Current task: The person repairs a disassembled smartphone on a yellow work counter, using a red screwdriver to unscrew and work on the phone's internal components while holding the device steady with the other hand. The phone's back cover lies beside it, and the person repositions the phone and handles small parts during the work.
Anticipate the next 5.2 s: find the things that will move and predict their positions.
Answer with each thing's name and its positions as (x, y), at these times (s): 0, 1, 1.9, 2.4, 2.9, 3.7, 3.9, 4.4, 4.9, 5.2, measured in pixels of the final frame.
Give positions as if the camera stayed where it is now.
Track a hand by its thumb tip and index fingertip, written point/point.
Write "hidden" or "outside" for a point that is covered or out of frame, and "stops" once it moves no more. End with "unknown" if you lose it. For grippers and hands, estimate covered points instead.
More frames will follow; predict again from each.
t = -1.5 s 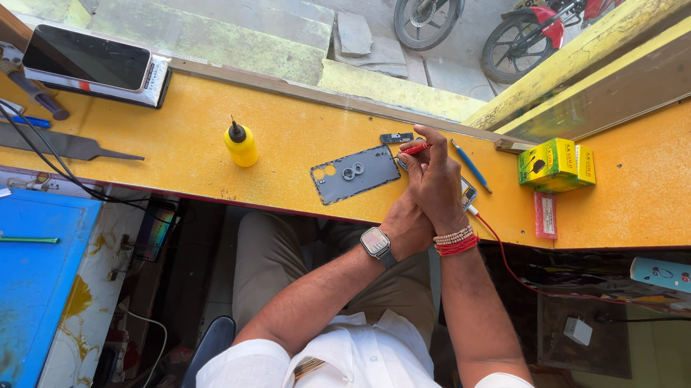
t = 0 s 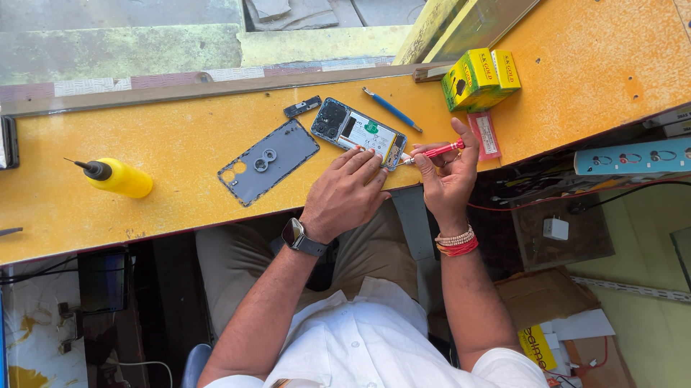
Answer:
red screwdriver: (436, 152) (436, 151) (416, 153) (416, 151) (411, 149) (415, 144) (416, 144) (322, 86) stops
opened smartphone body: (360, 134) (361, 134) (360, 132) (360, 130) (358, 129) (360, 127) (362, 128) (329, 122) stops
left hand: (387, 196)/(383, 171) (388, 195)/(384, 169) (389, 196)/(387, 167) (388, 191)/(386, 165) (388, 191)/(384, 164) (389, 191)/(388, 156) (391, 191)/(388, 157) (381, 181)/(387, 166) stops
right hand: (417, 154)/(453, 121) (416, 154)/(451, 120) (398, 150)/(414, 114) (406, 150)/(421, 116) (406, 149)/(421, 112) (404, 144)/(424, 105) (405, 147)/(429, 105) (313, 94)/(319, 47) (307, 102)/(306, 57) (310, 101)/(312, 56)

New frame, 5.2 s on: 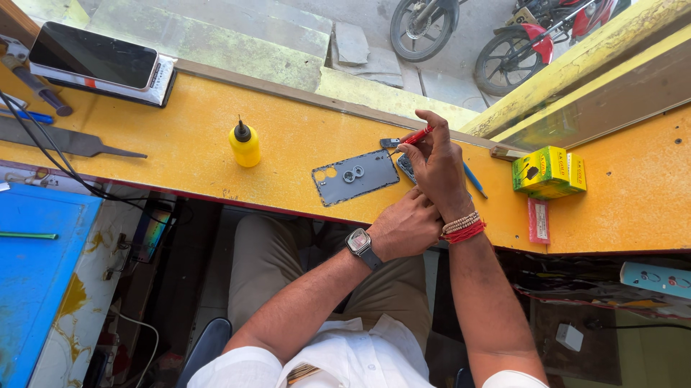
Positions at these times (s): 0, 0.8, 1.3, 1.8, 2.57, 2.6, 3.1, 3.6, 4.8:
red screwdriver: (413, 137) (508, 201) (501, 198) (501, 198) (501, 199) (500, 198) (499, 194) (500, 191) (500, 187)
opened smartphone body: (405, 165) (437, 180) (436, 180) stops
left hand: (437, 230)/(442, 221) (437, 255)/(446, 205) (435, 253)/(445, 203) (436, 255)/(446, 203) (436, 254)/(446, 204) (435, 254)/(446, 204) (432, 251)/(448, 204) (433, 250)/(448, 202) (432, 246)/(447, 201)
right hand: (401, 143)/(420, 109) (495, 198)/(535, 179) (489, 196)/(526, 176) (489, 195)/(526, 174) (488, 196)/(524, 175) (489, 195)/(524, 175) (482, 189)/(508, 164) stops

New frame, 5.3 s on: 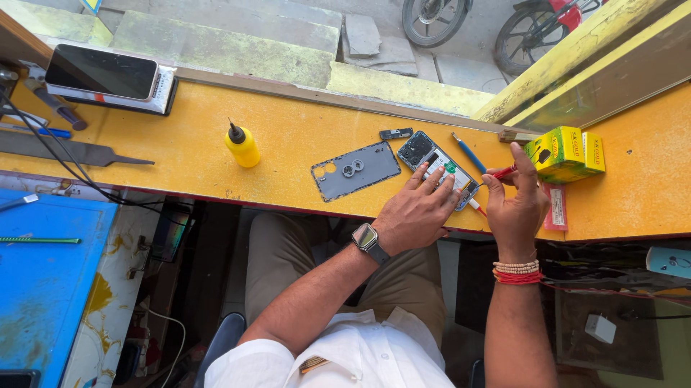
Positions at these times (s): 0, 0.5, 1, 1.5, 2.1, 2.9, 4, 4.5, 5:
red screwdriver: (501, 175) (437, 142) (418, 147) (417, 148) stops
opened smartphone body: (438, 169) (456, 173) stops
left hand: (444, 236)/(457, 190) (410, 210)/(404, 165) (378, 190)/(377, 156) (372, 187)/(378, 145) (372, 187)/(380, 143) (383, 199)/(373, 158) (385, 207)/(373, 164) (384, 196)/(377, 140) (386, 197)/(378, 141)
right hand: (484, 174)/(517, 145) (421, 144)/(457, 112) (403, 147)/(434, 116) (403, 150)/(436, 119) stops

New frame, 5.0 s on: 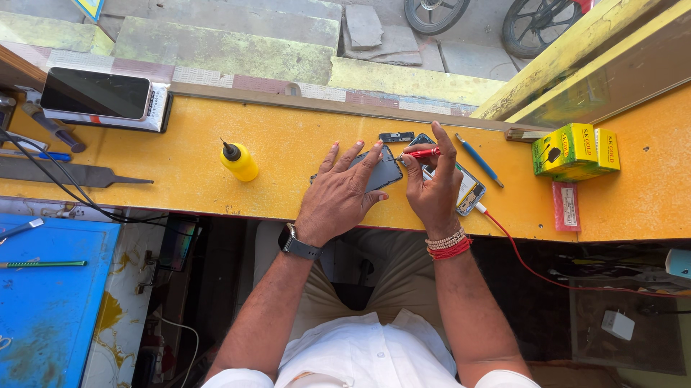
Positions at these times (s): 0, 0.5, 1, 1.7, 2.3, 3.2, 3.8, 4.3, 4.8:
red screwdriver: (419, 154) (490, 170) (522, 202) (511, 188) (508, 179) (515, 178) (515, 177) (517, 175) (507, 169)
opened smartphone body: (460, 183) (460, 183) (460, 183) (462, 172) (459, 172) (450, 173) (447, 173) stops
left hand: (389, 200)/(379, 143) (387, 207)/(377, 147) (429, 251)/(422, 202) (445, 254)/(449, 192) (446, 254)/(449, 191) (447, 250)/(446, 198) (447, 246)/(446, 197) (425, 237)/(447, 195) (429, 238)/(448, 197)
right hand: (403, 155)/(435, 123) (477, 170)/(527, 145) (508, 201)/(552, 179) (500, 187)/(538, 164) (500, 180)/(526, 149) (497, 168)/(523, 142) (496, 171)/(526, 144) (497, 166)/(523, 140) (488, 168)/(529, 135)

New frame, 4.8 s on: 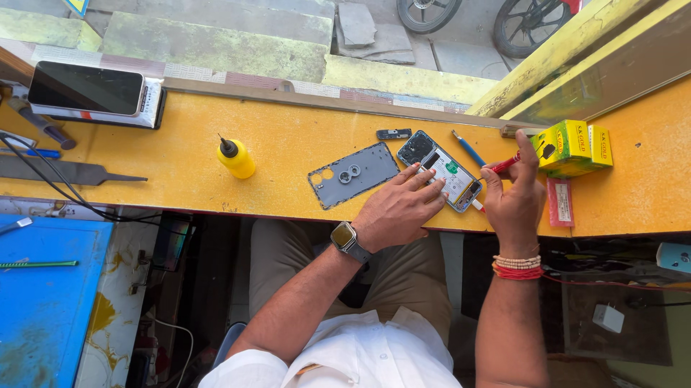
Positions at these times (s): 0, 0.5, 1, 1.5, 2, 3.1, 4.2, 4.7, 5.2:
red screwdriver: (503, 166) (422, 137) (421, 137) (470, 155) (501, 208) (489, 204) (492, 201) (488, 199) (481, 194)
left hand: (425, 235)/(444, 194) (430, 241)/(428, 217) (433, 239)/(427, 220) (433, 245)/(436, 209) (430, 250)/(447, 204) (429, 253)/(449, 206) (431, 251)/(444, 198) stops
right hand: (484, 166)/(525, 132) (408, 142)/(427, 116) (406, 143)/(425, 117) (454, 162)/(491, 135) (485, 207)/(530, 188) (477, 202)/(509, 179) (471, 196)/(498, 167) (472, 193)/(496, 165) (471, 190)/(491, 166)

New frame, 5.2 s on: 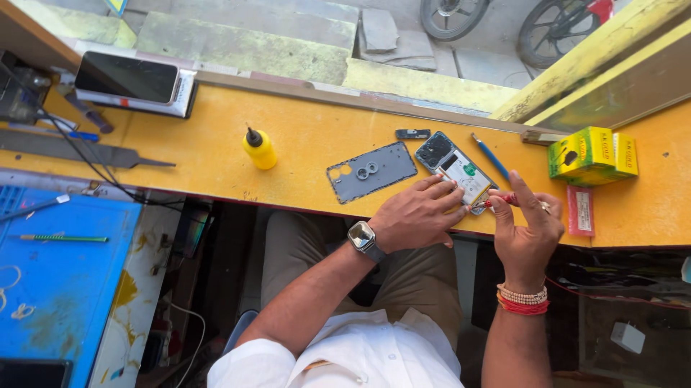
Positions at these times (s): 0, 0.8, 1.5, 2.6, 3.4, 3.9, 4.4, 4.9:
red screwdriver: (500, 199) (436, 142) (435, 141) (529, 206) (510, 207) (495, 207) (505, 212) (511, 204)
opened smartphone body: (457, 172) (484, 187) (484, 187) (458, 174) stops
left hand: (446, 249)/(466, 206) (452, 241)/(428, 232) (453, 241)/(432, 234) (450, 261)/(466, 202) (452, 259)/(467, 199) (458, 230)/(460, 200) (471, 213)/(474, 203) (457, 205)/(459, 203)
right hand: (490, 195)/(511, 171) (419, 145)/(445, 115) (418, 146)/(443, 115) (509, 200)/(557, 186) (499, 208)/(515, 192) (484, 205)/(489, 205) (480, 210)/(481, 215) (492, 206)/(498, 188)

